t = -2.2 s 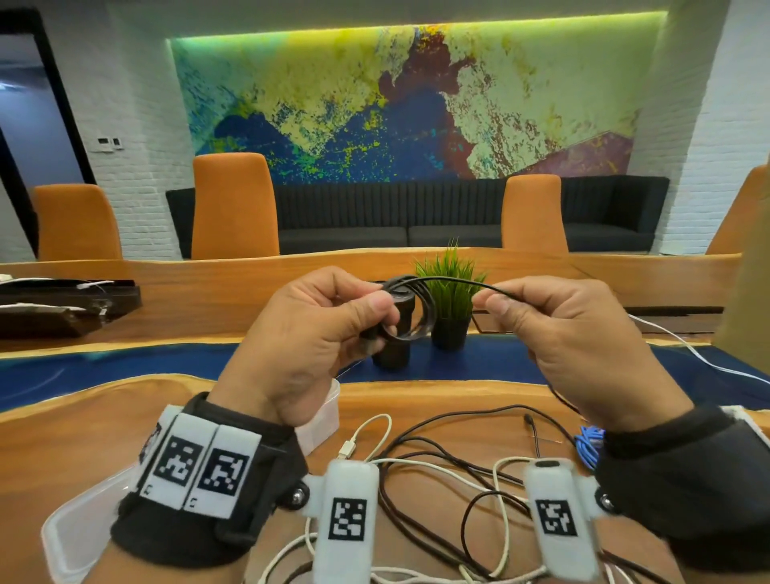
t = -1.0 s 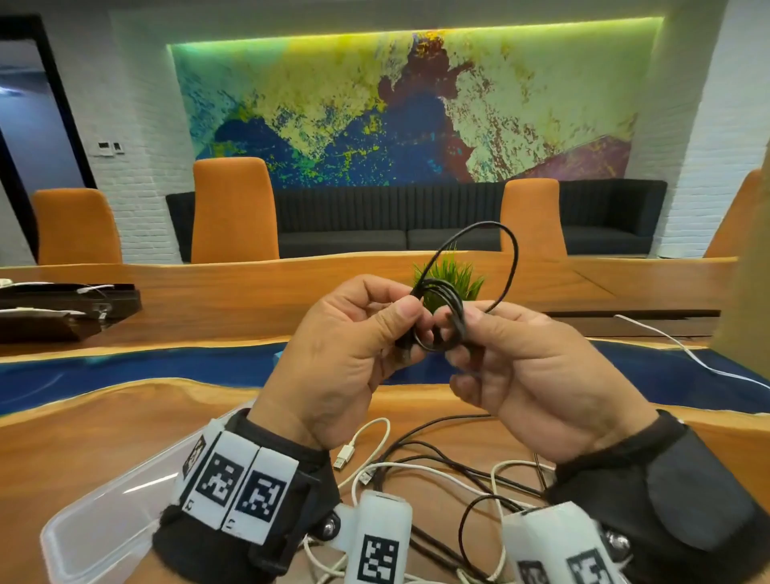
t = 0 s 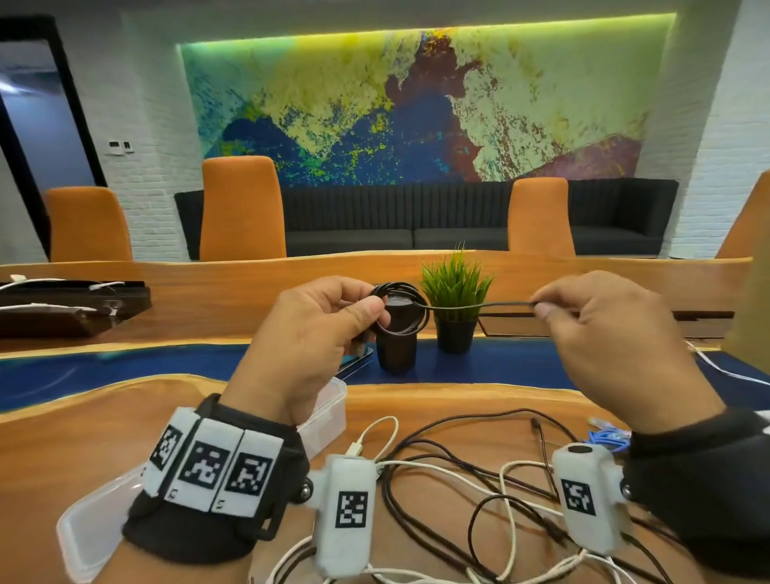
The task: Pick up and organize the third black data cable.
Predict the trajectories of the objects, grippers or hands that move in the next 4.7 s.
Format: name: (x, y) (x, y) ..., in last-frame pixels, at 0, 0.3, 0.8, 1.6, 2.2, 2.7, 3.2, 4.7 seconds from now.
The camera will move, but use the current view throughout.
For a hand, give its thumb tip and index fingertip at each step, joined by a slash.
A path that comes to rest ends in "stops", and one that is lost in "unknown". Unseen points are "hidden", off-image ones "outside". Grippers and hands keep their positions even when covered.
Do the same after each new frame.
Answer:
black USB cable: (415, 306) (442, 284) (462, 301) (419, 284) (466, 306) (438, 310) (453, 315) (449, 331)
left hand: (378, 303)/(389, 304) (412, 303)/(426, 308) (434, 307)/(446, 307) (403, 297)/(410, 299) (442, 314)/(452, 326) (424, 312)/(424, 316) (443, 320)/(428, 290) (431, 315)/(437, 302)
right hand: (542, 299)/(526, 303) (487, 321)/(482, 325) (478, 315)/(450, 317) (419, 378)/(416, 389) (445, 347)/(439, 364) (454, 333)/(438, 328) (457, 337)/(450, 341) (453, 339)/(453, 297)

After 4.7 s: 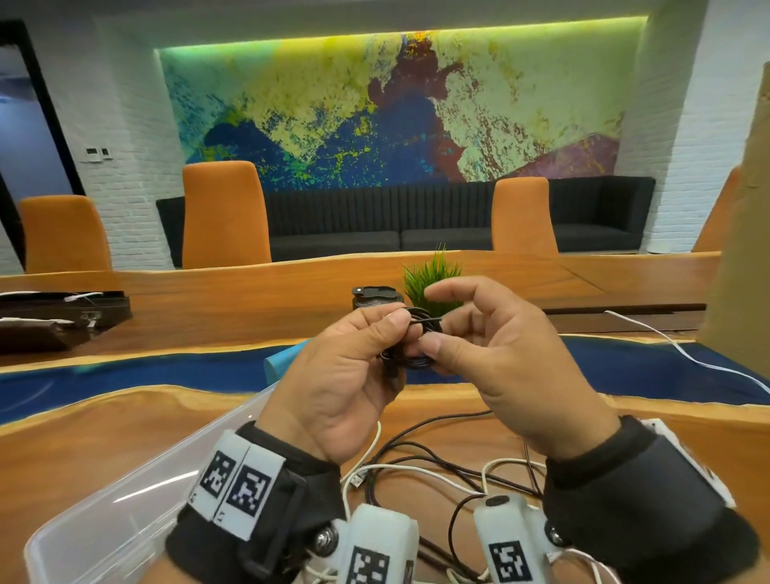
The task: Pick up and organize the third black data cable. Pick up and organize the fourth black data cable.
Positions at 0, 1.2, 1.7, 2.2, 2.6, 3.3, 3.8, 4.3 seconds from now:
black USB cable: (416, 335) (559, 376) (717, 483) (744, 535) stops
thin black USB cable: (457, 509) (457, 509) (457, 509) (457, 509) (457, 509) (406, 184) (452, 201) (429, 326)
left hand: (404, 319)/(410, 305) (453, 319)/(454, 305) unknown
right hand: (426, 342)/(425, 300) (555, 331)/(563, 354) (722, 467)/(726, 483) (748, 485)/outside (493, 524)/(495, 509) outside/(567, 20) (576, 110)/(551, 118) (449, 214)/(448, 249)

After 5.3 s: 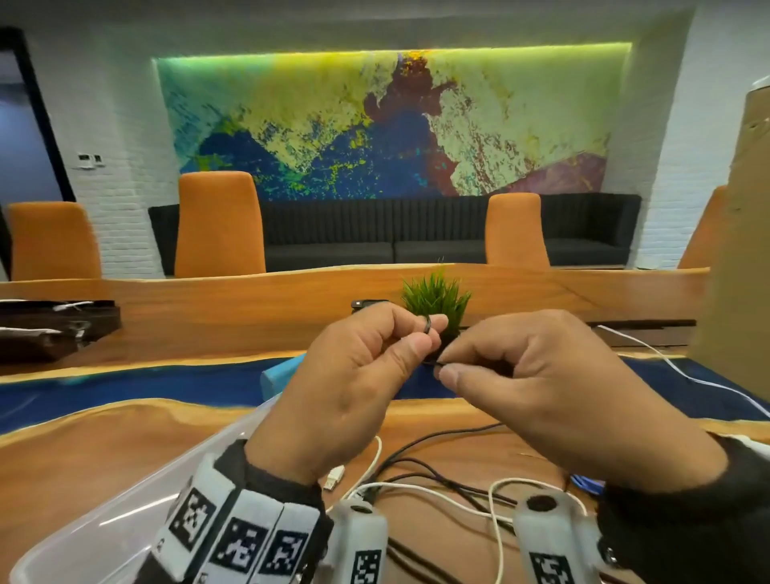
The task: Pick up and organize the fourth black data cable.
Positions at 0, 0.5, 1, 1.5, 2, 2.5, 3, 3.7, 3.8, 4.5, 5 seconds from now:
thin black USB cable: (427, 328) (444, 325) (436, 342) (401, 319) (427, 320) (422, 323) (418, 328) (399, 313) (367, 316) (408, 310) (423, 339)
left hand: (421, 336)/(439, 337) (427, 349)/(456, 362) (427, 351)/(445, 360) (376, 318)/(393, 329) (403, 326)/(420, 331) (393, 318)/(416, 338) (391, 320)/(410, 329) (373, 304)/(393, 318) (338, 299)/(361, 310) (390, 319)/(402, 317) (408, 334)/(417, 338)
right hand: (444, 370)/(431, 384) (478, 303)/(473, 308) (458, 336)/(445, 349) (469, 348)/(454, 351) (479, 317)/(458, 307) (428, 367)/(421, 364) (481, 319)/(473, 315) (425, 359)/(409, 344) (444, 355)/(422, 353) (398, 375)/(400, 382) (439, 343)/(440, 338)

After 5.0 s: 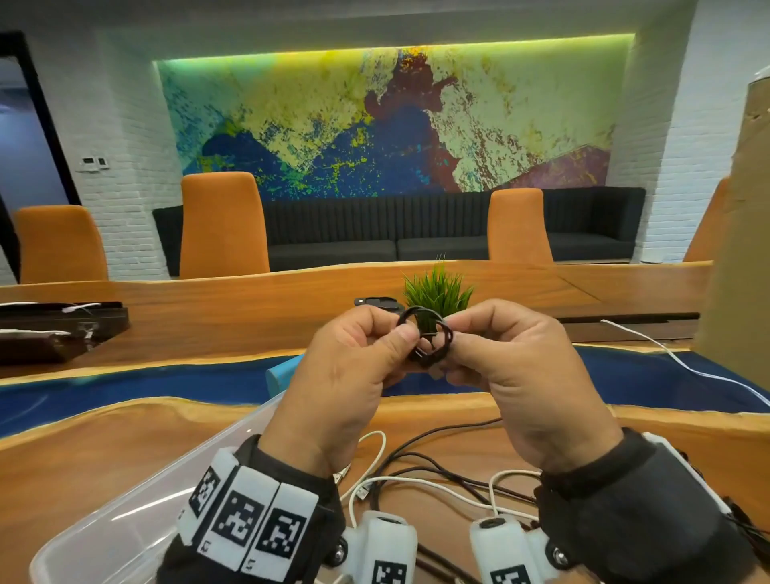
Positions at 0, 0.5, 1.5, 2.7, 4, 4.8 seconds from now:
thin black USB cable: (425, 335) (419, 336) (432, 373) (449, 358) (431, 367) (443, 382)
left hand: (409, 330)/(418, 334) (411, 328)/(390, 293) (418, 348)/(428, 335) (431, 354)/(441, 347) (418, 328)/(423, 366) (438, 344)/(446, 377)
right hand: (439, 338)/(440, 334) (421, 353)/(413, 345) (452, 343)/(428, 336) (437, 373)/(442, 369) (445, 356)/(430, 332) (453, 355)/(441, 345)

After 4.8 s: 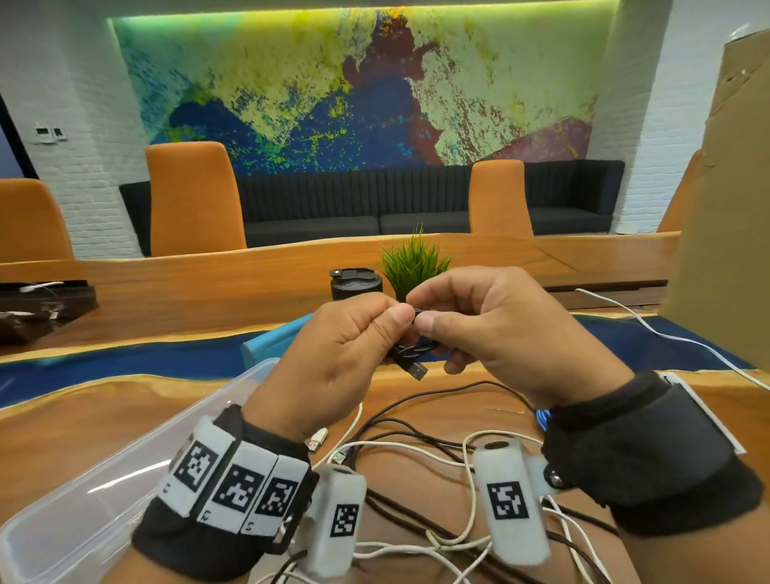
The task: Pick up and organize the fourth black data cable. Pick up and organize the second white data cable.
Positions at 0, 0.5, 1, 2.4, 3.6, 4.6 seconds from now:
thin black USB cable: (411, 344) (576, 341) (656, 436) hidden hidden hidden
white USB cable: (469, 482) (469, 482) (469, 482) (346, 413) (233, 282) (248, 271)
left hand: (405, 306)/(415, 339) (376, 272)/(380, 289) (357, 268)/(359, 284) (248, 236)/(262, 231) (219, 199)/(261, 204) (232, 207)/(272, 218)
right hand: (422, 317)/(410, 307) (580, 324)/(571, 324) (655, 422)/(645, 425) (369, 201)/(355, 163) (273, 340)/(260, 336) (326, 303)/(336, 321)

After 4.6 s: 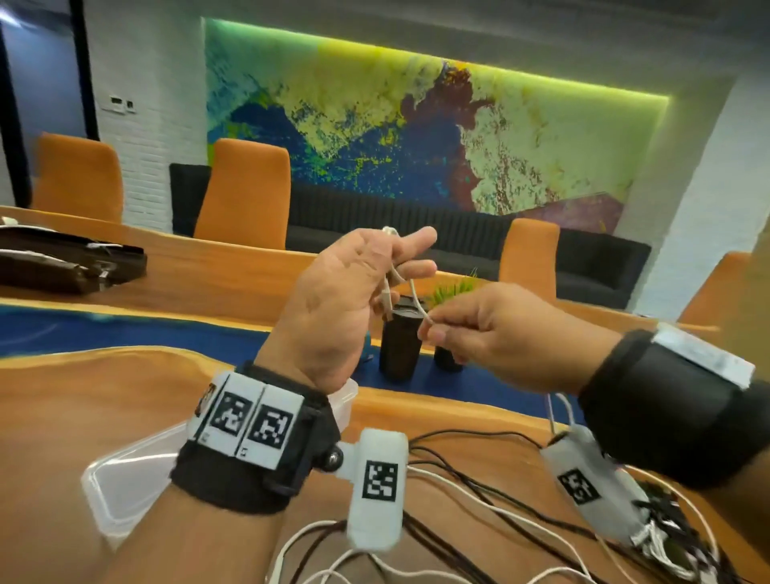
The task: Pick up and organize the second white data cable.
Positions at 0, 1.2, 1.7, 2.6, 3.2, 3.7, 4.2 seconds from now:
white USB cable: (413, 295) (463, 272) (444, 290) (450, 294) (461, 339) (511, 336) (492, 326)
left hand: (383, 234)/(416, 251) (439, 286)/(468, 308) (441, 294)/(447, 308) (442, 296)/(448, 319) (434, 298)/(445, 318) (479, 324)/(486, 317) (443, 308)/(460, 324)
right hand: (428, 330)/(430, 347) (480, 226)/(472, 234) (465, 342)/(475, 359) (448, 332)/(456, 357) (458, 317)/(435, 308) (512, 313)/(491, 313) (489, 335)/(472, 320)

